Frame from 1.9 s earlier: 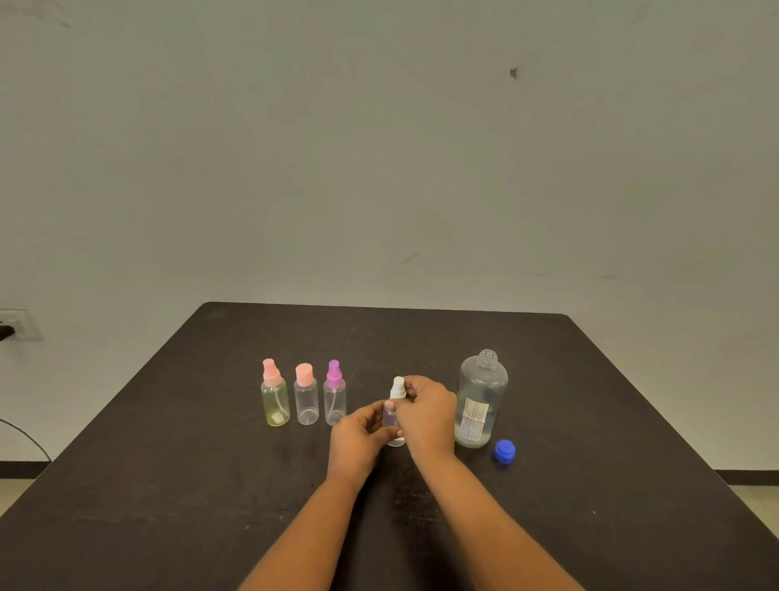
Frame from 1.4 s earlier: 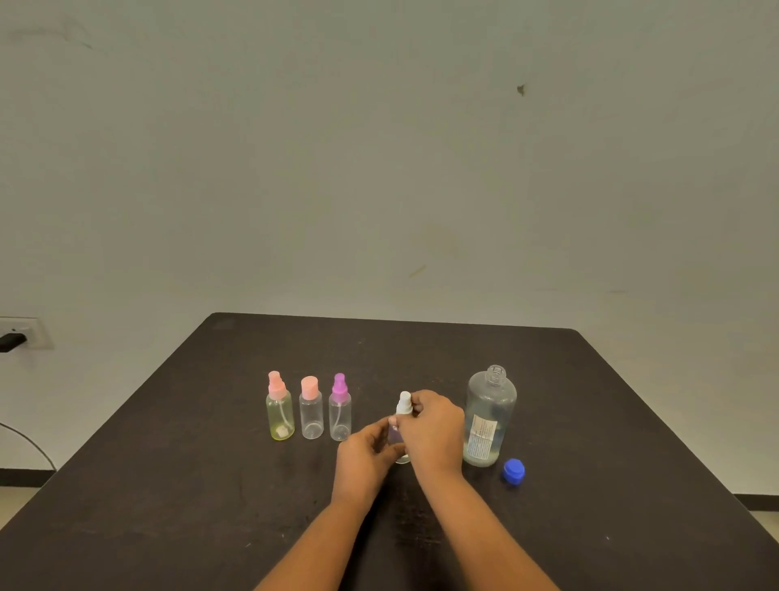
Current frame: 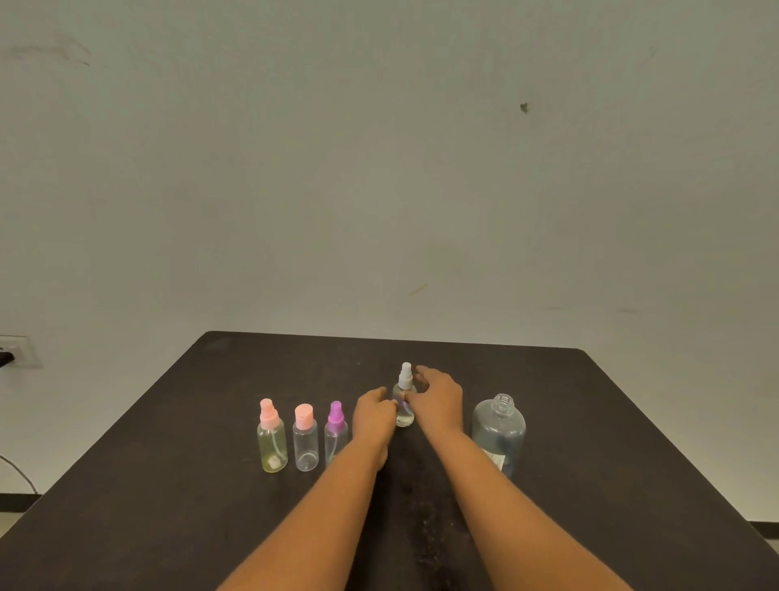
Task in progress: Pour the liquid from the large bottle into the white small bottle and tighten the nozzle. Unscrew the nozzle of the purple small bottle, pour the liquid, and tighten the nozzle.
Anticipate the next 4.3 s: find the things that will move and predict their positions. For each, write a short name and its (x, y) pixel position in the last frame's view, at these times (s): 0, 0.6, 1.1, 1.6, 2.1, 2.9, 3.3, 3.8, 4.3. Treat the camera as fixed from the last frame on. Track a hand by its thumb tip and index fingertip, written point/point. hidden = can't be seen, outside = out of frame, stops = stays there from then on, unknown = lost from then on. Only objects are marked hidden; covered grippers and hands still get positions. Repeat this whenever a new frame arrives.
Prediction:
purple spray nozzle: (336, 416) (336, 416) (335, 416) (375, 440) (408, 465) stops
small clear bottle: (336, 444) (336, 444) (334, 447) (377, 479) (406, 509) stops
left hand: (394, 409)/(383, 392) (339, 451)/(329, 425) (326, 452)/(313, 432) (379, 457)/(365, 429) (416, 492)/(415, 462) (410, 489)/(414, 461) (410, 490)/(414, 462) (412, 495)/(414, 465) (414, 496)/(414, 463)
right hand: (404, 391)/(417, 368) (354, 463)/(375, 425) (331, 453)/(339, 416) (370, 471)/(372, 444) (403, 509)/(404, 468) (395, 473)/(402, 448) (386, 478)/(401, 441) (399, 475)/(401, 447) (407, 472)/(403, 452)

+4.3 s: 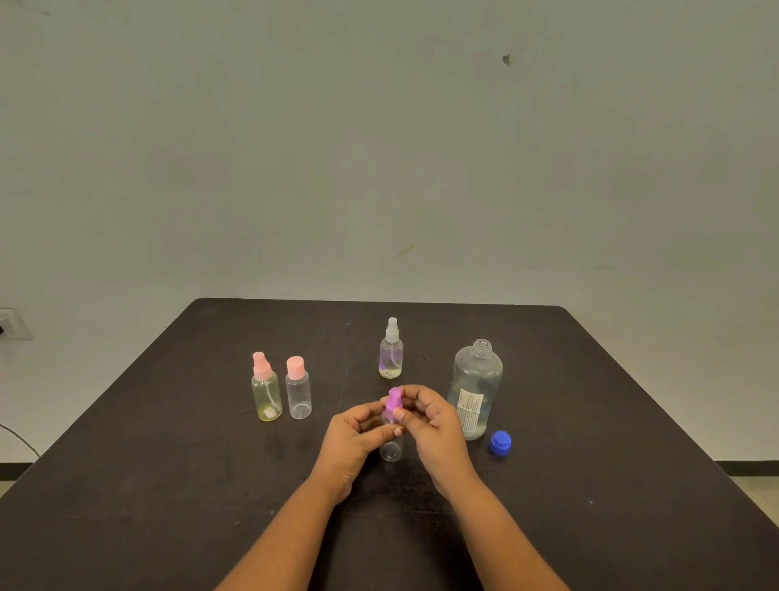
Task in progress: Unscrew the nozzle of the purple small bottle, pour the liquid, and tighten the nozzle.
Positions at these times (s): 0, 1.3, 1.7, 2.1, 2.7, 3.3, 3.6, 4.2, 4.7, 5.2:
purple spray nozzle: (394, 403) (392, 387) (393, 387) (394, 388) (400, 379) (394, 497) (390, 510) (386, 515) (376, 503) (376, 503)
small clear bottle: (391, 441) (389, 427) (390, 429) (391, 429) (390, 423) (392, 418) (392, 418) (391, 412) stops
left hand: (401, 432)/(400, 404) (394, 414)/(402, 400) (397, 417)/(402, 401) (395, 416)/(402, 400) (395, 415)/(402, 396) (394, 415)/(401, 397) (395, 414)/(401, 395) (394, 410)/(398, 388) (392, 404)/(393, 382) (392, 399)/(391, 378)
right hand: (394, 411)/(389, 393) (393, 393)/(385, 380) (386, 395)/(388, 384) (385, 398)/(389, 384) (391, 386)/(391, 370) (395, 478)/(378, 473) (385, 502)/(371, 491) (388, 506)/(367, 493) (402, 471)/(384, 453) (438, 382)/(507, 363)

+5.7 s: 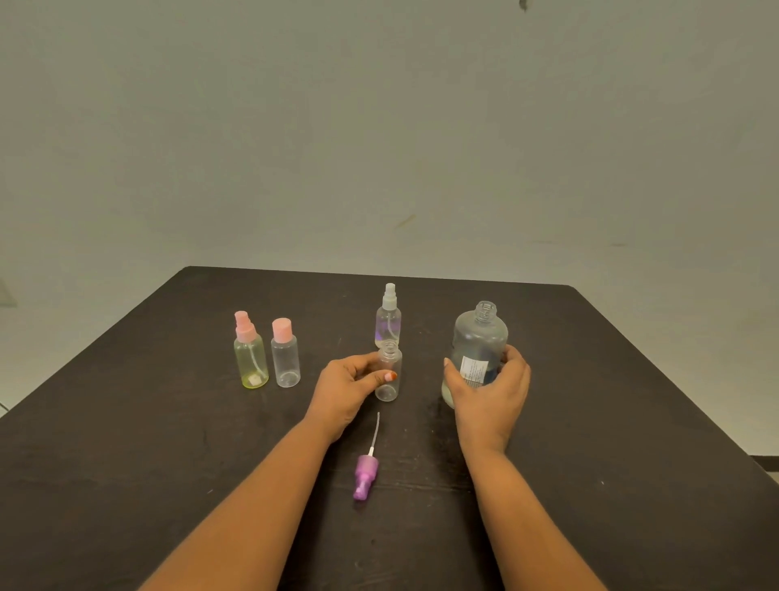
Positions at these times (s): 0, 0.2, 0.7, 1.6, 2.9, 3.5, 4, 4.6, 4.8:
large clear labeled bottle: (476, 355) (473, 351) (453, 345) (450, 344) (457, 337) stops
right hand: (446, 360)/(498, 345) (445, 360)/(494, 339) (444, 365)/(468, 325) (458, 364)/(457, 322) (464, 354)/(457, 314) (467, 352)/(458, 313) stops

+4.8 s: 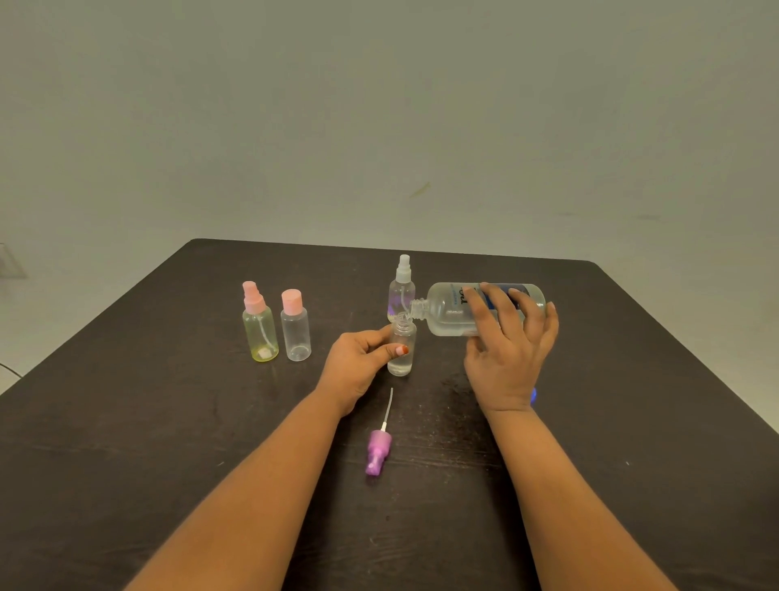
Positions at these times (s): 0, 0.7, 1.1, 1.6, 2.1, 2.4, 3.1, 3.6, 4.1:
large clear labeled bottle: (480, 310) (481, 310) (480, 309) (481, 309) (480, 310) (480, 309) (481, 310) (490, 307) (508, 322)
right hand: (488, 324)/(477, 283) (489, 323)/(477, 283) (488, 323)/(477, 283) (490, 324)/(477, 283) (489, 324)/(478, 283) (488, 324)/(478, 283) (488, 325)/(478, 283) (463, 325)/(513, 293) (478, 326)/(529, 313)

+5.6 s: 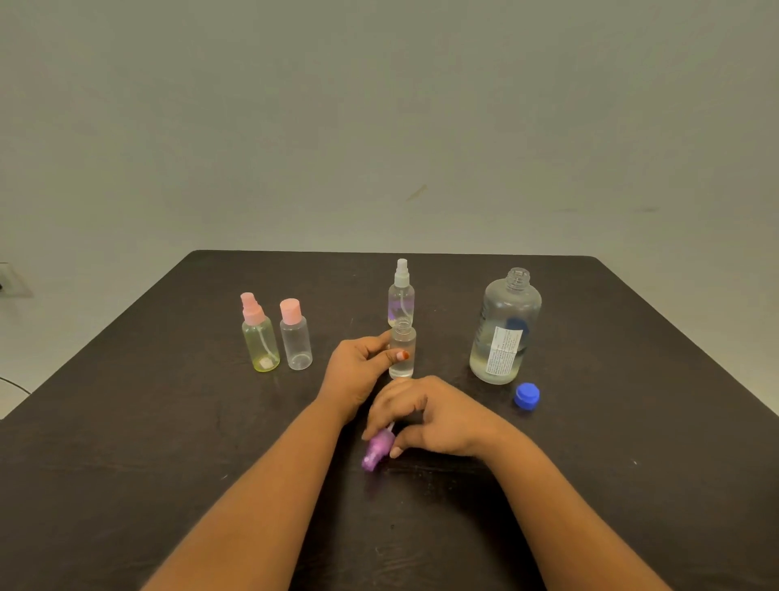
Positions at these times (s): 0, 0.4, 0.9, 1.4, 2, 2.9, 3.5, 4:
purple spray nozzle: (379, 448) (420, 266) (405, 303) (405, 315) stops
right hand: (389, 448)/(362, 427) (416, 286)/(414, 256) (402, 322)/(401, 297) (403, 331)/(399, 312) (405, 329)/(403, 304) (398, 333)/(403, 307) (402, 331)/(405, 307) (408, 331)/(403, 306)

